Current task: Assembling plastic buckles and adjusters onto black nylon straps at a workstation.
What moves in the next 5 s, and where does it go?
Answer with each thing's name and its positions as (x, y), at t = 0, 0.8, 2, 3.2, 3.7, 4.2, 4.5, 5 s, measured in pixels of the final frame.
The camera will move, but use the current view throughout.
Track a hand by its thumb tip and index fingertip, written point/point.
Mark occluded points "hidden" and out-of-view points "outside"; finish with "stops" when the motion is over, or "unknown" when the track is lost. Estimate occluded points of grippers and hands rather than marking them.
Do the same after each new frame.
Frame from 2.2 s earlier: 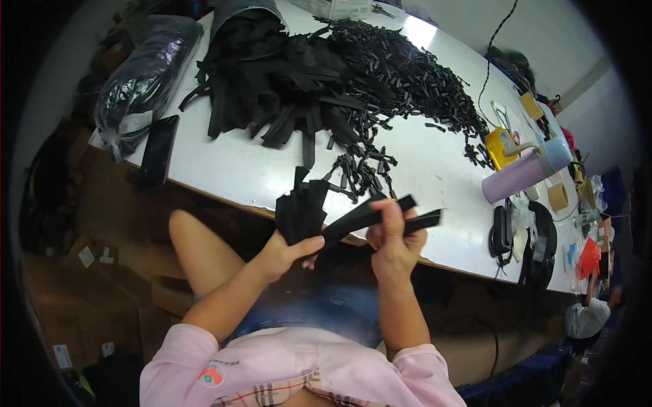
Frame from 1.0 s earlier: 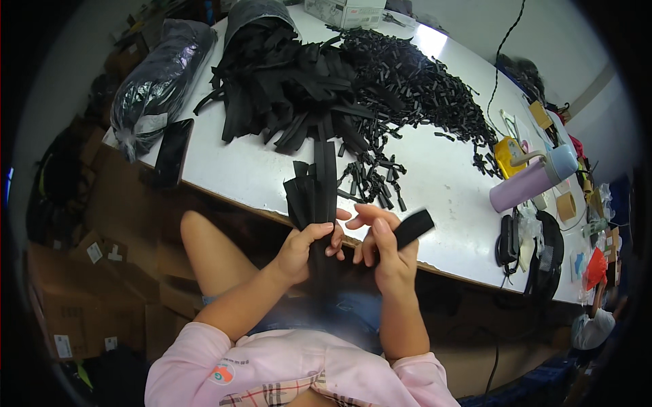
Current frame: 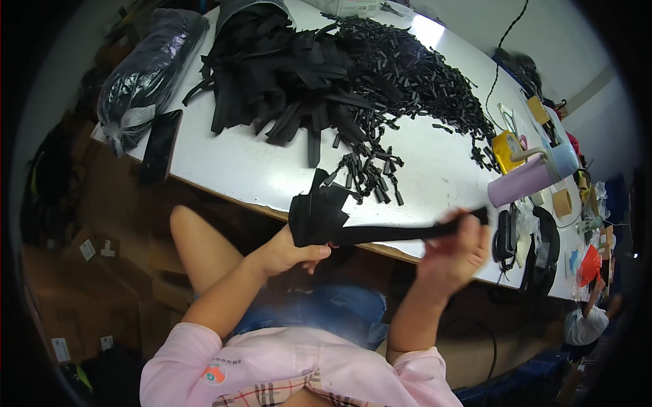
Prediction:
bundle of black nylon straps: (316, 217) (320, 235) (284, 211) (282, 167) (275, 167) (313, 215) (322, 229) (297, 237)
handful of black plastic fasteners: hidden hidden hidden (419, 106) (385, 143) (397, 166) (393, 172) (393, 172)
left hand: (332, 253)/(333, 245) (328, 256)/(330, 240) (302, 216)/(312, 191) (284, 185)/(300, 179) (291, 193)/(305, 191) (330, 242)/(335, 241) (337, 256)/(342, 249) (329, 258)/(329, 251)
right hand: (461, 220)/(454, 208) (402, 233)/(397, 226) (296, 294)/(294, 249) (408, 104)/(420, 93) (387, 144)/(388, 125) (386, 190)/(406, 153) (382, 219)/(394, 193) (340, 258)/(341, 257)

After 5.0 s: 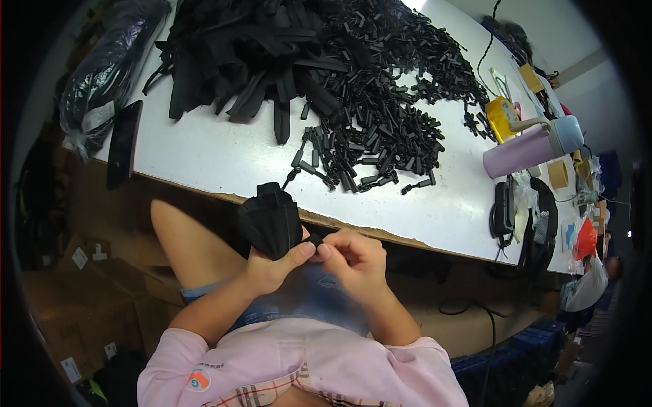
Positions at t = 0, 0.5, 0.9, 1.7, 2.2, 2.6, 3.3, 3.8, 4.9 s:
bundle of black nylon straps: (272, 226) (261, 218) (274, 213) (280, 211) (284, 210) (290, 220) (274, 205) (276, 211) (286, 209)
small black plastic fastener: hidden hidden (318, 197) (317, 226) (319, 228) (323, 235) hidden hidden hidden
left hand: (309, 247)/(309, 239) (297, 233)/(299, 226) (303, 231)/(302, 216) unknown
right hand: (322, 246)/(323, 244) (325, 215)/(327, 209) (329, 216)/(330, 210) (319, 235)/(323, 229) (320, 235)/(323, 233) (326, 243)/(322, 245) (300, 275)/(305, 262) (322, 244)/(324, 232) (373, 207)/(376, 204)

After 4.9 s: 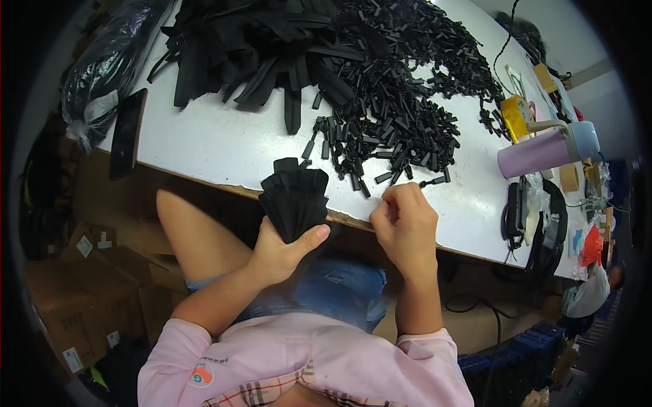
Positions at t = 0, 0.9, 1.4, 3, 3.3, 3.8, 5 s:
bundle of black nylon straps: (295, 203) (306, 210) (285, 212) (304, 209) (284, 207) (268, 199) (291, 200)
left hand: (325, 230)/(324, 218) (332, 236)/(333, 218) (326, 234)/(328, 212) (328, 241)/(328, 229) (326, 241)/(323, 223) (310, 222)/(311, 212) (329, 233)/(329, 215)
right hand: (386, 204)/(389, 201) (344, 233)/(347, 224) (337, 234)/(340, 226) (322, 230)/(329, 204) (334, 243)/(337, 236) (338, 200)/(344, 192) (347, 230)/(346, 218)

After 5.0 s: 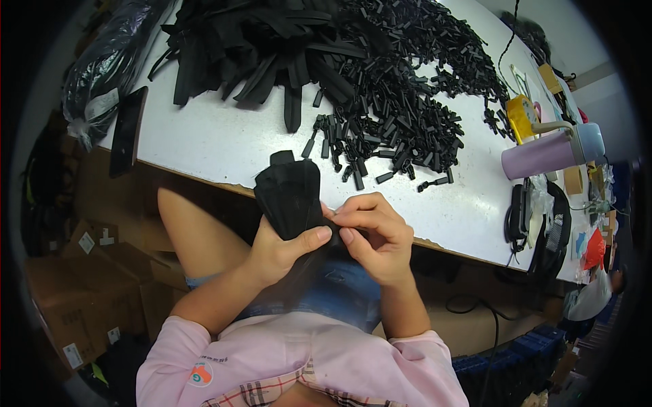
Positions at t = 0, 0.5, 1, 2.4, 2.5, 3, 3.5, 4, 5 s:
bundle of black nylon straps: (289, 199) (281, 207) (284, 210) (278, 203) (280, 212) (276, 191) (284, 198) (286, 202) (271, 202)
small black plastic fastener: hidden hidden hidden hidden hidden hidden (327, 192) (325, 208) (327, 213)
left hand: (328, 233)/(327, 215) (321, 234)/(326, 215) (324, 233)/(328, 216) (322, 235)/(319, 220) (324, 236)/(320, 223) (305, 210)/(307, 202) (319, 216)/(314, 206) (324, 222)/(320, 208) (318, 221)/(319, 201)
right hand: (346, 230)/(345, 218) (340, 236)/(340, 232) (336, 233)/(336, 232) (333, 236)/(332, 233) (334, 234)/(332, 231) (343, 185)/(342, 172) (340, 202)/(342, 195) (338, 216)/(338, 210) (333, 222)/(335, 216)

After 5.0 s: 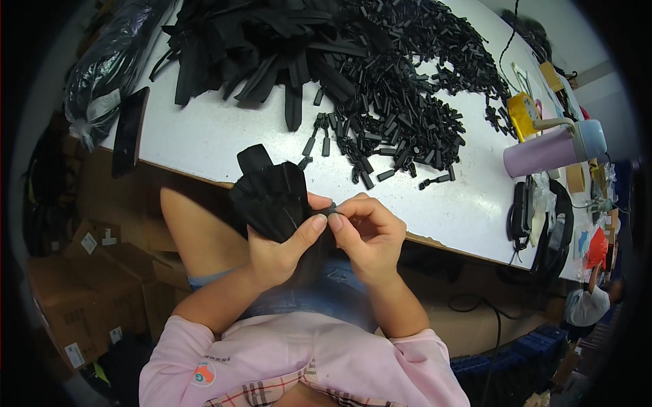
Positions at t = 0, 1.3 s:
left hand: (319, 219)/(320, 200) (323, 223)/(325, 218)

